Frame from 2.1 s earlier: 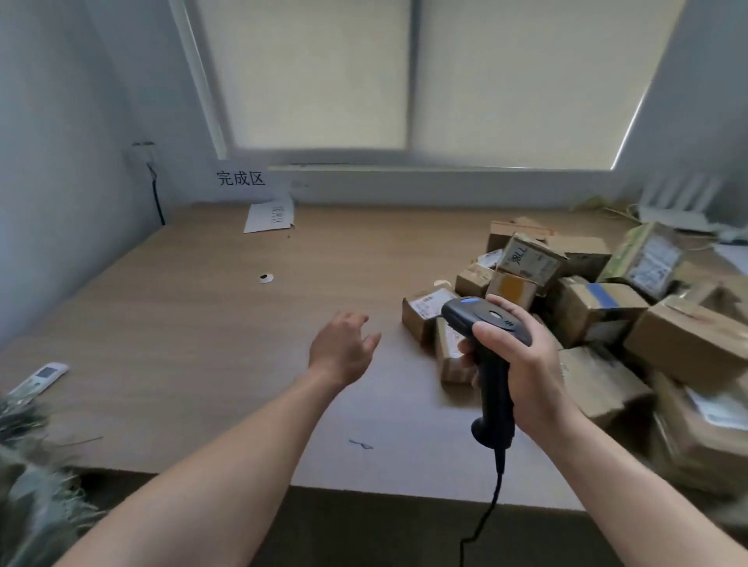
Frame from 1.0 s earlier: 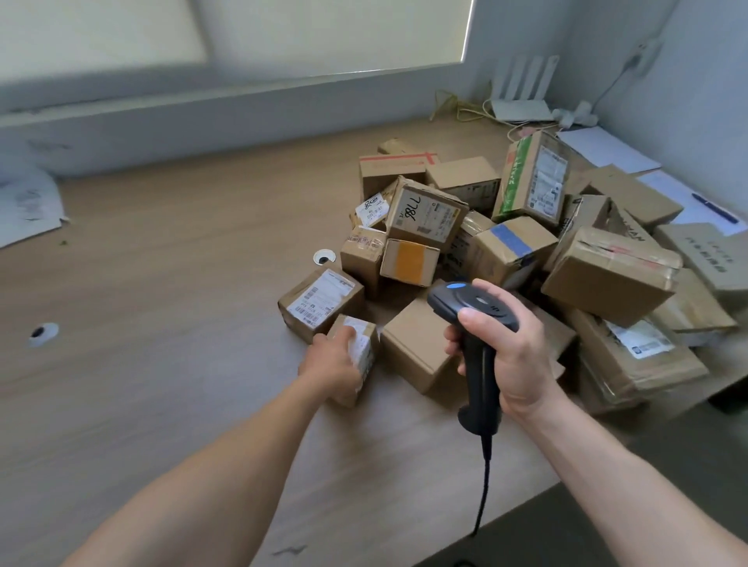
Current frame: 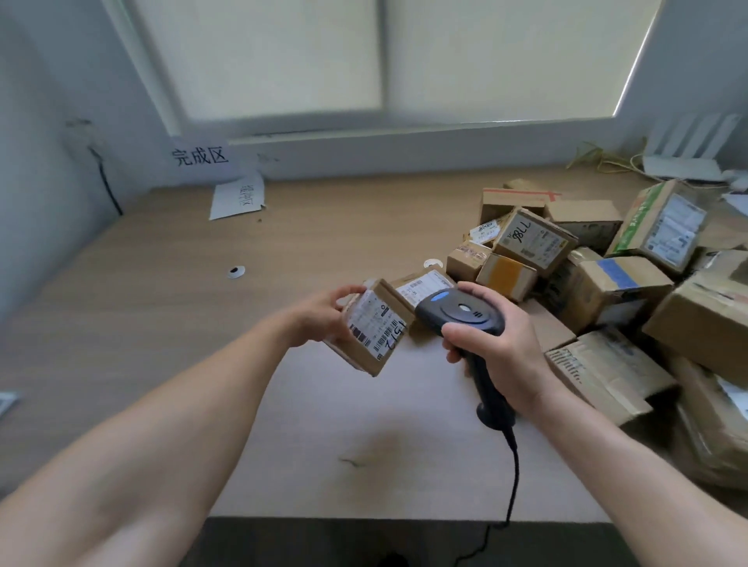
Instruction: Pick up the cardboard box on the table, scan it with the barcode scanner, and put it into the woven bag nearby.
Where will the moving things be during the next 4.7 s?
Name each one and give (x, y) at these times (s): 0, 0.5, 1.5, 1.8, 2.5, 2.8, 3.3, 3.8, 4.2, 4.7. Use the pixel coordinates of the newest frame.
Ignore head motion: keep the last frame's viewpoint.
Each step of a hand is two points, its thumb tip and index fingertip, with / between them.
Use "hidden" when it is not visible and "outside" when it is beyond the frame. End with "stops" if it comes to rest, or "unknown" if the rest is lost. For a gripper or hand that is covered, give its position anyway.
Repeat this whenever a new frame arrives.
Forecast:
black barcode scanner: (470, 337) (412, 433) outside outside outside outside outside outside (273, 507) (510, 391)
small cardboard box with handwritten numbers on label: (373, 326) (273, 401) outside outside outside outside outside hidden hidden hidden
left hand: (342, 340)/(365, 297) (231, 398)/(277, 317) outside outside outside outside outside outside (124, 425)/(108, 399) (355, 330)/(333, 301)
right hand: (438, 329)/(450, 287) (373, 463)/(371, 362) outside outside outside outside outside outside (211, 545)/(248, 413) (476, 387)/(490, 317)

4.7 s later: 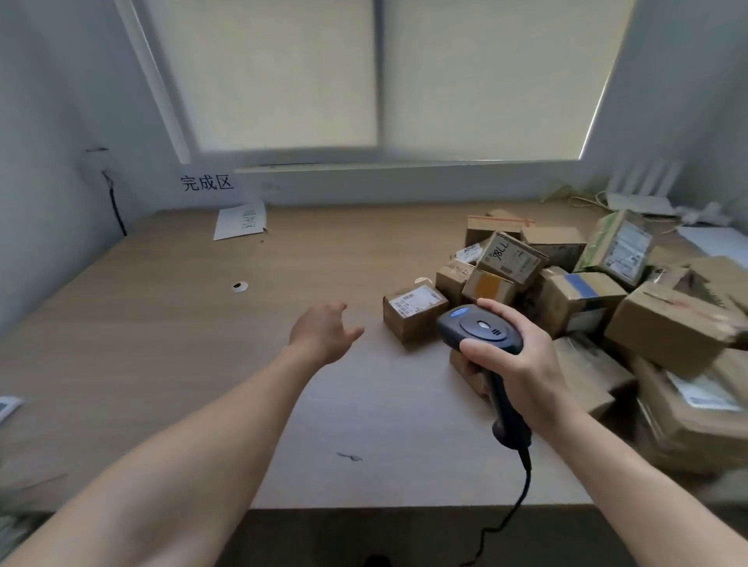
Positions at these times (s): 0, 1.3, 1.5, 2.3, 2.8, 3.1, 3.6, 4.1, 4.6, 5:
black barcode scanner: (489, 353) (465, 292) (468, 291) (475, 365) (361, 400) (247, 423) (36, 477) outside outside outside
small cardboard box with white label: (415, 311) (411, 333) (409, 336) (362, 295) (237, 301) (113, 311) outside outside outside outside
left hand: (360, 324)/(340, 302) (398, 333)/(405, 311) (397, 329)/(404, 314) (343, 321)/(326, 282) (218, 332)/(197, 286) (105, 346)/(79, 297) outside outside outside outside
right hand: (462, 348)/(473, 300) (448, 275)/(469, 269) (451, 276)/(470, 267) (446, 345)/(452, 307) (321, 389)/(339, 332) (193, 421)/(228, 349) outside/(27, 394) outside outside outside

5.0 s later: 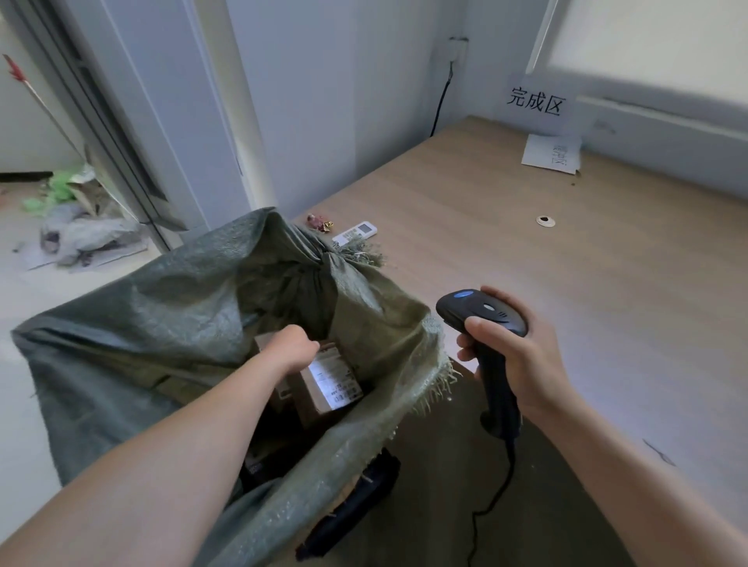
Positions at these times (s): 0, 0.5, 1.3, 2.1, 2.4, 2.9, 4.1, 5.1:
black barcode scanner: (489, 348) (645, 377) outside outside outside outside outside outside
cardboard box with orange tape: outside outside outside outside outside outside (734, 407) (722, 222)
left hand: (316, 342)/(306, 358) (434, 287)/(422, 284) outside outside outside outside (721, 402)/(727, 374) (712, 264)/(709, 194)
right hand: (468, 325)/(473, 289) (631, 356)/(621, 306) outside outside outside outside outside outside

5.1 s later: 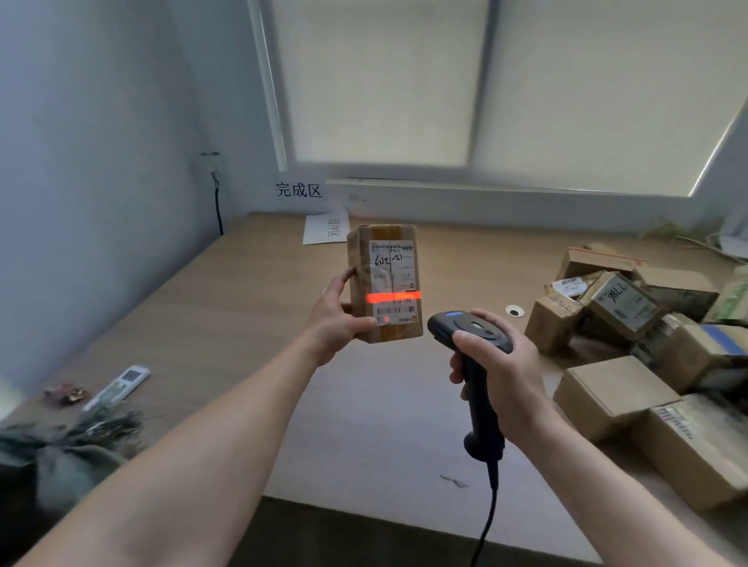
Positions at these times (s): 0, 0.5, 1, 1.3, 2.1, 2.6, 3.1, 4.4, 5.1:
black barcode scanner: (475, 365) (475, 391) (455, 437) (393, 458) outside outside outside (72, 546) (108, 545)
cardboard box with orange tape: (386, 283) (350, 291) (302, 324) (242, 339) outside outside outside (25, 534) (38, 547)
left hand: (378, 326)/(359, 269) (345, 342)/(307, 280) (303, 383)/(255, 316) (241, 405)/(188, 336) outside outside outside outside outside
right hand: (455, 337)/(463, 310) (451, 367)/(448, 327) (428, 419)/(412, 367) (355, 442)/(347, 385) outside outside outside (25, 544)/(62, 487) (65, 537)/(99, 482)

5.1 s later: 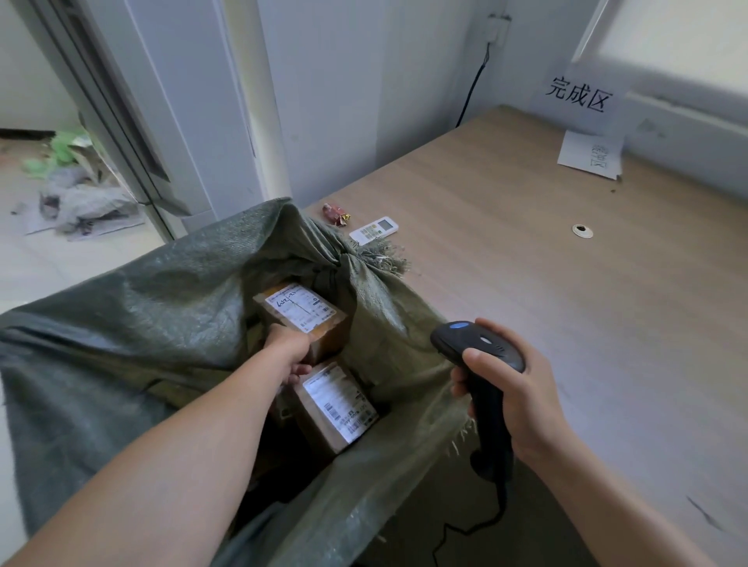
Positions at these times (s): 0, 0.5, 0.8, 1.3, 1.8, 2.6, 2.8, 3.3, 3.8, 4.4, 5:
black barcode scanner: (484, 381) (532, 383) outside outside outside outside outside outside outside outside outside
left hand: (306, 335)/(291, 334) (349, 298)/(332, 290) (496, 304)/(475, 287) outside outside outside outside outside outside/(747, 429) outside outside
right hand: (464, 355)/(467, 320) (513, 359)/(510, 314) outside/(720, 359) outside outside outside outside outside outside outside outside

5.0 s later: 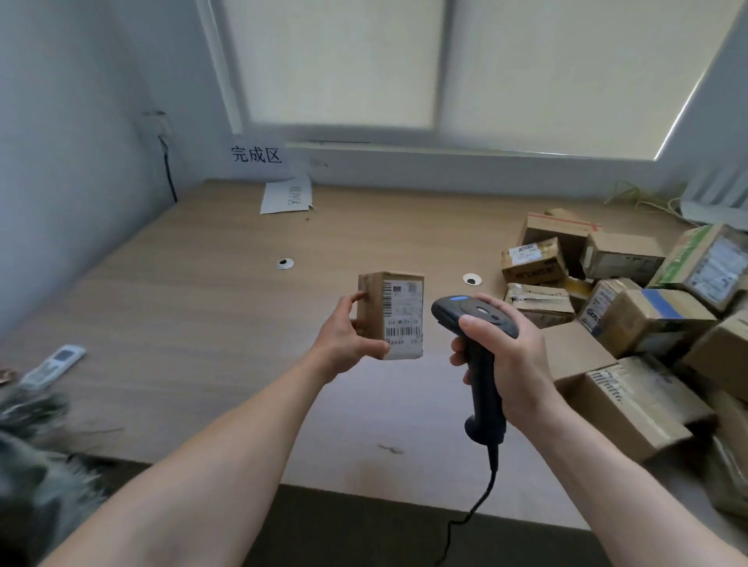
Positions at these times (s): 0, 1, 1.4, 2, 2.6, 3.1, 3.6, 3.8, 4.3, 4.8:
black barcode scanner: (479, 353) (405, 454) (234, 524) outside outside outside outside outside outside outside
small cardboard box with clear tape and barcode label: (392, 316) (209, 345) (42, 409) outside outside outside outside outside outside outside
left hand: (383, 351)/(366, 297) (222, 407)/(151, 338) (67, 475)/outside outside outside outside outside outside outside outside
right hand: (460, 318)/(466, 294) (366, 438)/(353, 368) (158, 531)/(185, 425) outside outside outside outside outside outside outside

